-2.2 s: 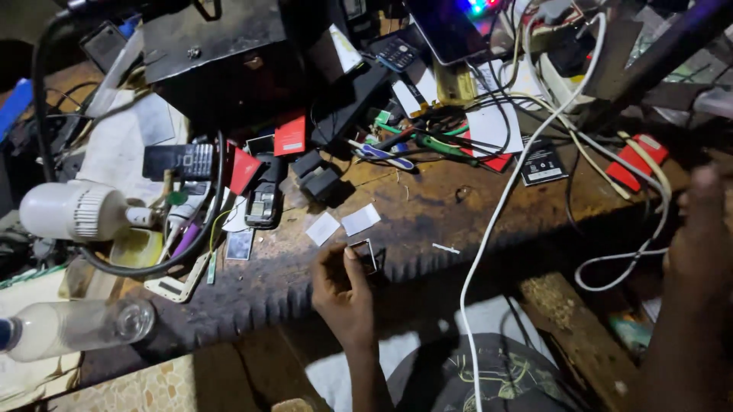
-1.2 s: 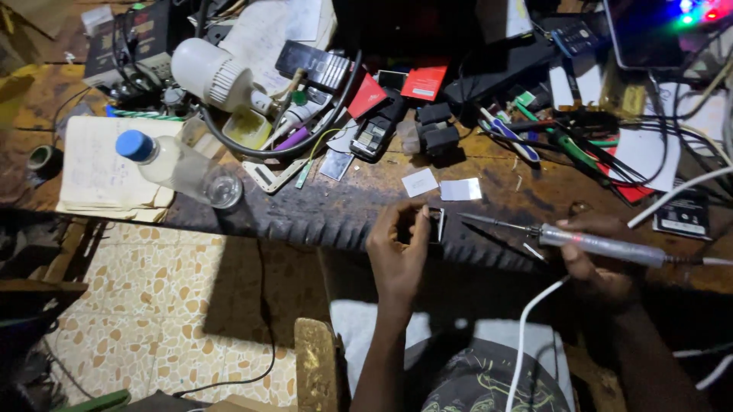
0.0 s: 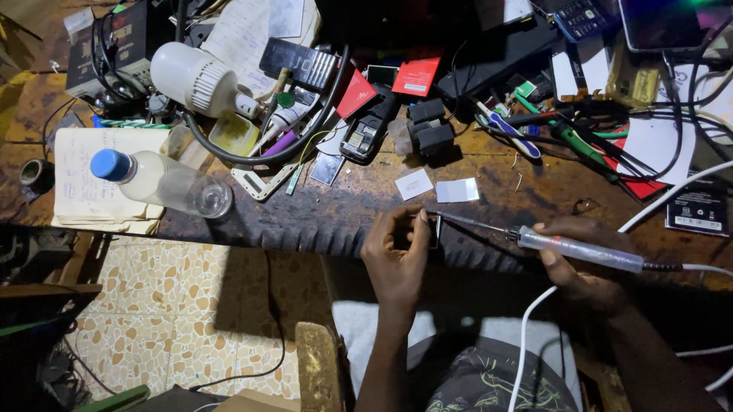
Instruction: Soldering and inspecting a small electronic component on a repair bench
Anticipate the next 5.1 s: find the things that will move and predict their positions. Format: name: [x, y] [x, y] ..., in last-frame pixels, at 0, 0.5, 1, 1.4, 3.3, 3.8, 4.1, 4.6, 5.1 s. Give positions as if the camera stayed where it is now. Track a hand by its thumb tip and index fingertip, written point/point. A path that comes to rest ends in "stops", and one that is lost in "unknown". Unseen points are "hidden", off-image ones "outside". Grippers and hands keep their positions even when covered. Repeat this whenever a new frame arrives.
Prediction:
small white-framed phone LCD screen: [433, 230] [432, 230] [432, 229] [432, 229] [439, 232] [449, 223] [450, 215] [420, 223] [429, 221]
left hand: [419, 214]/[421, 209] [419, 213]/[421, 210] [418, 214]/[421, 210] [417, 213]/[421, 211] [421, 218]/[420, 210] [430, 213]/[429, 208] [438, 206]/[431, 203] [411, 216]/[408, 221] [423, 221]/[420, 226]

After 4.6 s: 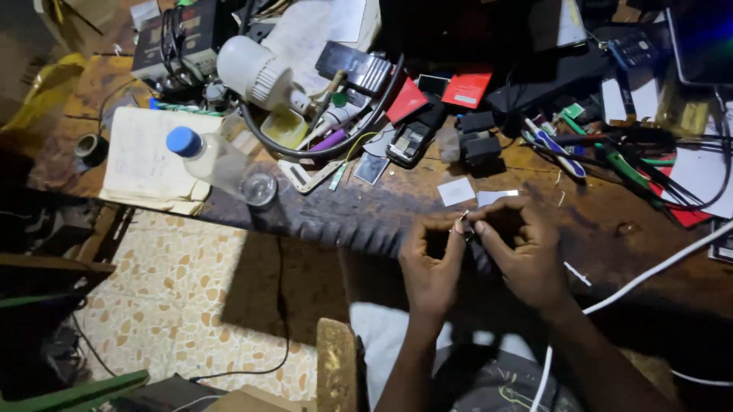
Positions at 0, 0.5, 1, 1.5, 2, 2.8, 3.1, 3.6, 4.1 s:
small white-framed phone LCD screen: [466, 229] [476, 227] [477, 228] [475, 227] [474, 226] [474, 226] [464, 239] [476, 241] [471, 240]
left hand: [458, 221]/[455, 226] [471, 226]/[467, 231] [465, 225]/[462, 232] [466, 227]/[463, 234] [463, 226]/[460, 233] [465, 224]/[460, 232] [450, 228]/[438, 231] [460, 229]/[453, 228] [462, 225]/[471, 226]
right hand: [477, 222]/[485, 210] [479, 224]/[494, 218] [492, 222]/[506, 215] [477, 228]/[492, 222] [485, 222]/[498, 216] [484, 222]/[492, 216] [474, 232]/[472, 216] [485, 228]/[474, 218] [482, 232]/[474, 222]

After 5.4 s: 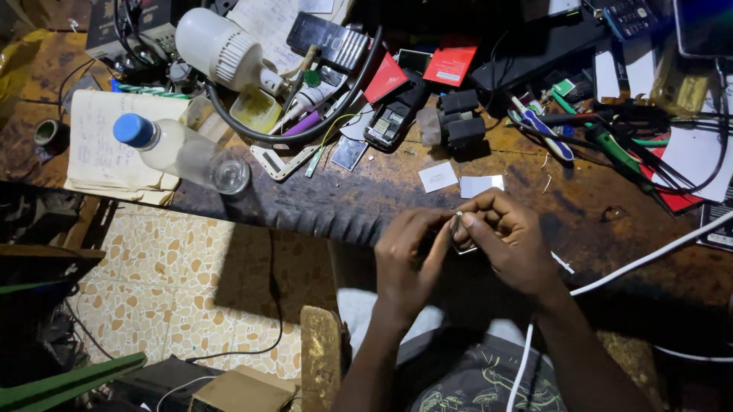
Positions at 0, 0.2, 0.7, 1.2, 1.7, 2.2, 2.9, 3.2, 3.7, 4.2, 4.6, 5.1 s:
left hand: [450, 224]/[452, 216] [451, 221]/[454, 213] [454, 215]/[450, 211] [447, 211]/[447, 206] [447, 215]/[458, 214] [448, 224]/[455, 226] [438, 213]/[445, 231] [443, 212]/[449, 229] stops
right hand: [463, 216]/[455, 209] [466, 215]/[460, 207] [466, 215]/[459, 206] [467, 212]/[460, 203] [476, 212]/[468, 205] [475, 213]/[474, 200] [453, 226]/[451, 215] [455, 219]/[457, 213] stops

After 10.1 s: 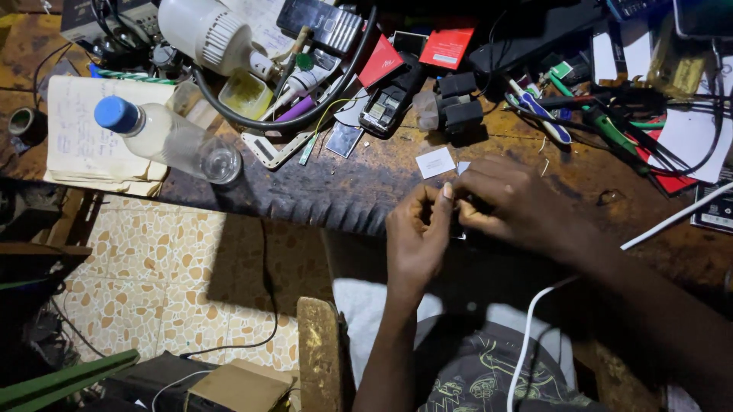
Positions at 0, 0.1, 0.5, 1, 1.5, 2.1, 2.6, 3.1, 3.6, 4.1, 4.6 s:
right hand: [455, 205]/[457, 192] [457, 203]/[456, 189] [463, 199]/[465, 193] [459, 199]/[463, 192] [469, 205]/[463, 192] [461, 210]/[461, 192] [467, 200]/[462, 190] [463, 207]/[455, 189] [471, 200]/[461, 185] [458, 215]/[456, 196] [477, 211]/[471, 201]

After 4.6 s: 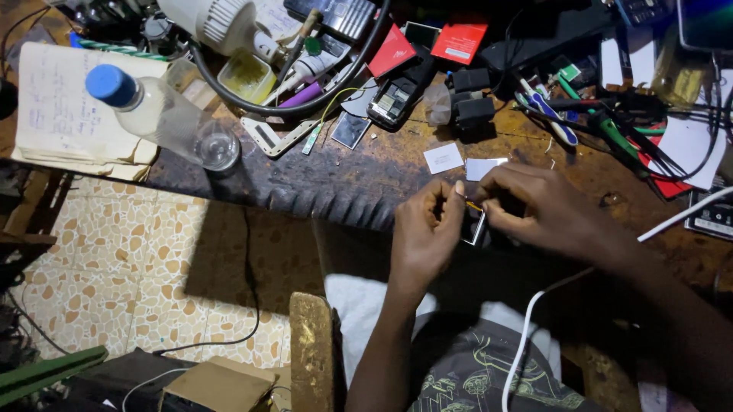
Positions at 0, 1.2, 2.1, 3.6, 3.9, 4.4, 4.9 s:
right hand: [486, 210]/[480, 200] [479, 210]/[480, 199] [482, 199]/[480, 191] [472, 212]/[474, 199] [469, 211]/[471, 203] [481, 216]/[484, 207] [485, 210]/[480, 206]

